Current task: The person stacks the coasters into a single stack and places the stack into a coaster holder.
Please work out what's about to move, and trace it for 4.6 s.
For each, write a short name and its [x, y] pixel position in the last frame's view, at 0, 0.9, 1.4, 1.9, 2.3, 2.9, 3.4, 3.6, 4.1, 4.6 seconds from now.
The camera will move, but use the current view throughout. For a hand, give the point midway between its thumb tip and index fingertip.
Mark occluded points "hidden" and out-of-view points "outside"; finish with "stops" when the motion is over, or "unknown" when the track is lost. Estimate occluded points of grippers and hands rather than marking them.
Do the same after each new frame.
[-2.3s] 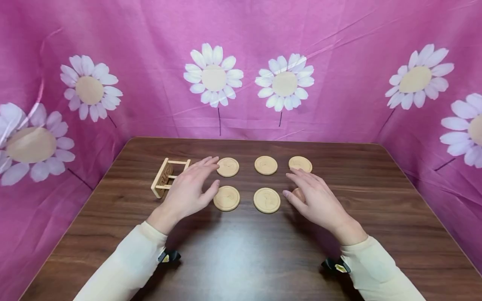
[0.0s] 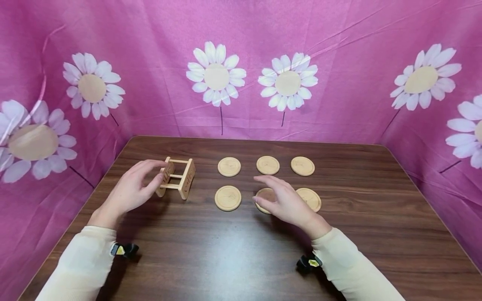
round bamboo coaster: [228, 198] [228, 198] [228, 198] [228, 198] [227, 199] [227, 199] [233, 201] [237, 199] [249, 196] [259, 196]
right hand: [259, 189] [243, 196] [237, 199] [233, 200] [233, 200] [232, 201] [238, 201] [242, 200] [255, 198] [265, 197]

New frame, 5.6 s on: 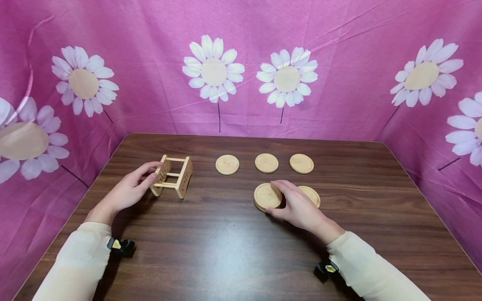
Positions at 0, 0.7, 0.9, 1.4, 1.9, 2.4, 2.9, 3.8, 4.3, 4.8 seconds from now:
right hand: [274, 197] [275, 199] [275, 199] [272, 193] [264, 185] [255, 179] [247, 172] [236, 165] stops

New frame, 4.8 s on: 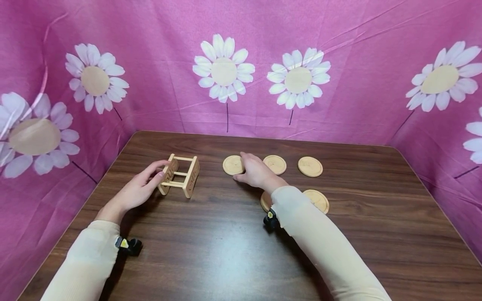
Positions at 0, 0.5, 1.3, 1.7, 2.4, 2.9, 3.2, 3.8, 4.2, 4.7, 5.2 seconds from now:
round bamboo coaster: [234, 166] [234, 165] [233, 167] [237, 165] [247, 171] [255, 176] [261, 180] [271, 187] [275, 195] stops
right hand: [242, 164] [240, 163] [240, 165] [243, 164] [255, 171] [263, 176] [270, 180] [280, 189] [284, 197] stops

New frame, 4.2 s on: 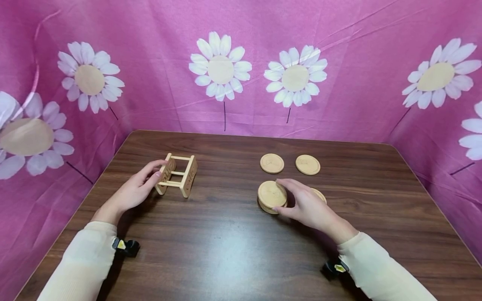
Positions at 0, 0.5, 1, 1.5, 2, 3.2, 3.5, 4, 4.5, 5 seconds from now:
right hand: [282, 195] [283, 199] [283, 198] [288, 187] [291, 177] [284, 164] [283, 163] stops

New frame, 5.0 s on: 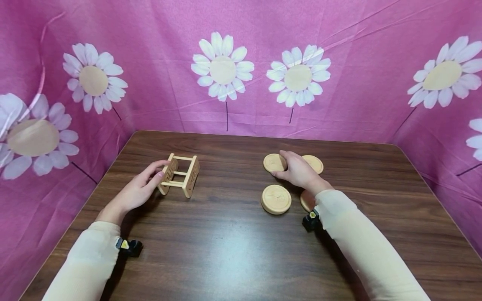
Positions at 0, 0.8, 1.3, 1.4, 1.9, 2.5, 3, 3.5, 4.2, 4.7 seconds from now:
round bamboo coaster: [275, 163] [278, 165] [282, 168] [283, 169] [284, 173] [284, 180] [283, 186] [281, 192] [278, 196] [278, 196]
right hand: [283, 161] [287, 164] [291, 166] [292, 167] [293, 173] [293, 180] [291, 187] [289, 192] [286, 197] [287, 197]

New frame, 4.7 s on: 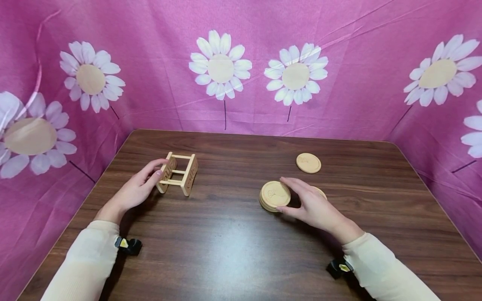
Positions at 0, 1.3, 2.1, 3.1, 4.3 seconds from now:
right hand: [285, 195] [313, 195] [322, 199] stops

